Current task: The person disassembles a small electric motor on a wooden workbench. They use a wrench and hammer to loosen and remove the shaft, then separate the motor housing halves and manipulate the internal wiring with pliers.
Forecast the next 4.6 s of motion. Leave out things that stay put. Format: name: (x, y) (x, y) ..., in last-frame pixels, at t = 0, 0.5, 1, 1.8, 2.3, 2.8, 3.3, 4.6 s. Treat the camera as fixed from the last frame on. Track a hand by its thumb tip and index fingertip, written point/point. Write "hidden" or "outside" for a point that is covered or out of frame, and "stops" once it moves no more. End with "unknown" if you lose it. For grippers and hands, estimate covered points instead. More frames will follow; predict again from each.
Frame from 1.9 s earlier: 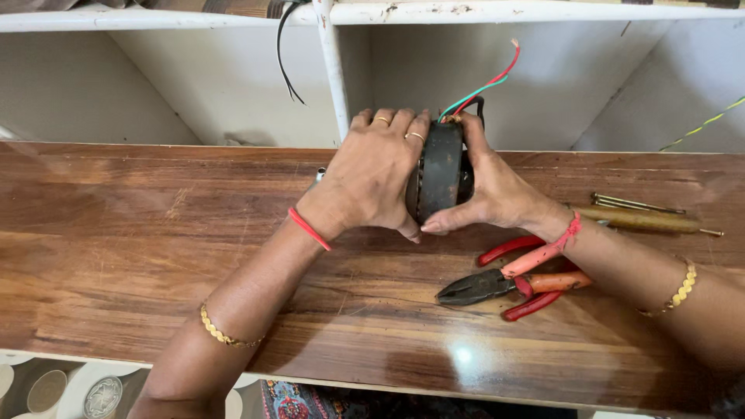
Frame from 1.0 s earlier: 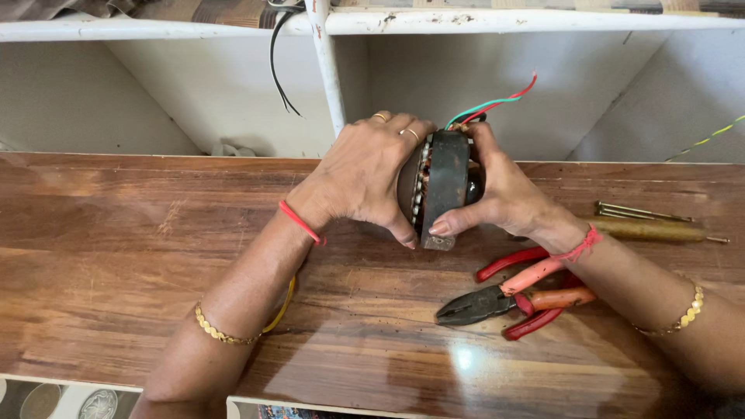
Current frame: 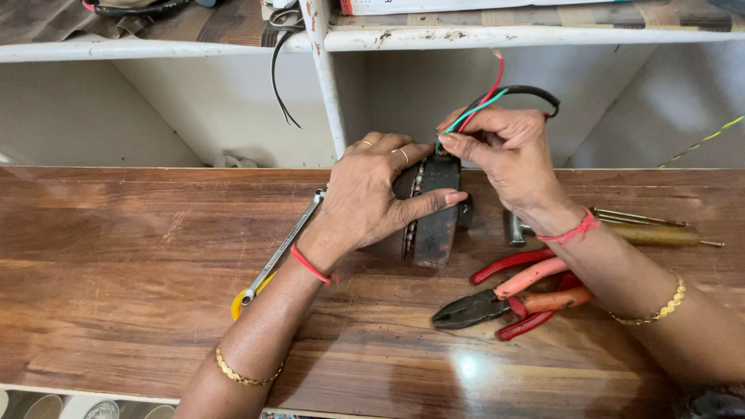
small dark electric motor with wires: (417, 212) (408, 217) (407, 224) (412, 232) (411, 234) (410, 231) (416, 222) (406, 237)
orange-handled combination pliers: (512, 300) (512, 300) (512, 300) (512, 300) (512, 300) (512, 300) (512, 300) (626, 305)
left hand: (457, 204)/(427, 150) (446, 187)/(435, 151) (438, 217)/(431, 169) (421, 227)/(417, 192) (430, 230)/(419, 179) (441, 235)/(424, 180) (446, 215)/(423, 166) (473, 161)/(442, 182)
right hand: (451, 143)/(450, 135) (448, 147)/(446, 143) (459, 194)/(439, 168) (438, 234)/(442, 199) (443, 240)/(429, 187) (441, 268)/(432, 201) (475, 232)/(455, 173) (640, 333)/(608, 281)

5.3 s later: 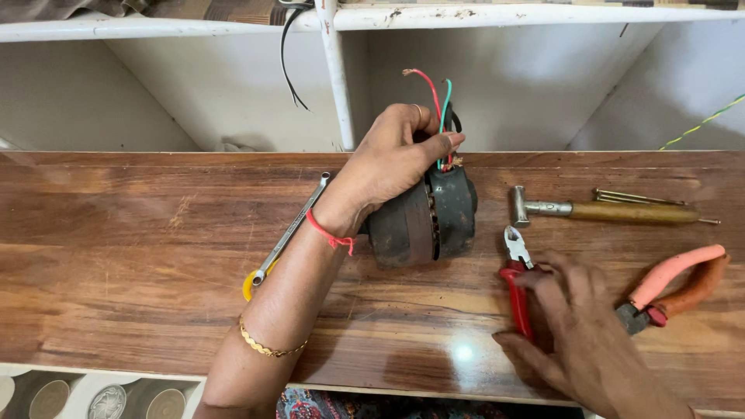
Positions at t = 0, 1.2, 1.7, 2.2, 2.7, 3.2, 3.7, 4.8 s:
red-handled cutting pliers: (526, 285) (546, 161) (528, 151) (537, 152) (536, 154) (534, 166) (541, 164) (528, 149)
left hand: (457, 137)/(444, 156) (459, 140)/(444, 152) (462, 145)/(436, 164) (461, 146)/(433, 163) (463, 143)/(429, 164) (458, 142)/(429, 163) (458, 145)/(443, 158) (451, 152)/(450, 153)
right hand: (502, 337)/(524, 274) (625, 202)/(564, 150) (637, 189)/(552, 149) (641, 188)/(557, 138) (634, 181)/(571, 140) (599, 204)/(553, 150) (628, 204)/(558, 155) (600, 176)/(559, 137)

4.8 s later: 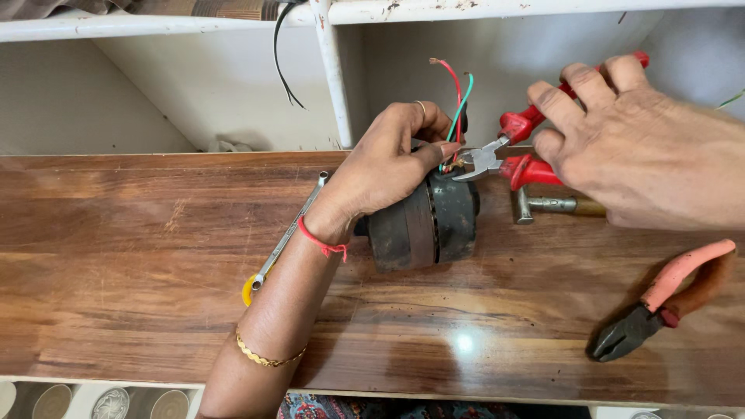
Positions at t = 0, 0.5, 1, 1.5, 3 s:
red-handled cutting pliers: (536, 145) (533, 145) (535, 147) (521, 166) (533, 262)
left hand: (454, 150)/(453, 150) (450, 207)/(470, 137) (455, 196)/(471, 130) (452, 190)/(467, 133) (463, 165)/(457, 147)
right hand: (611, 173)/(567, 131) (602, 168)/(557, 130) (606, 174)/(568, 132) (579, 204)/(544, 163) (453, 136)/(457, 135)

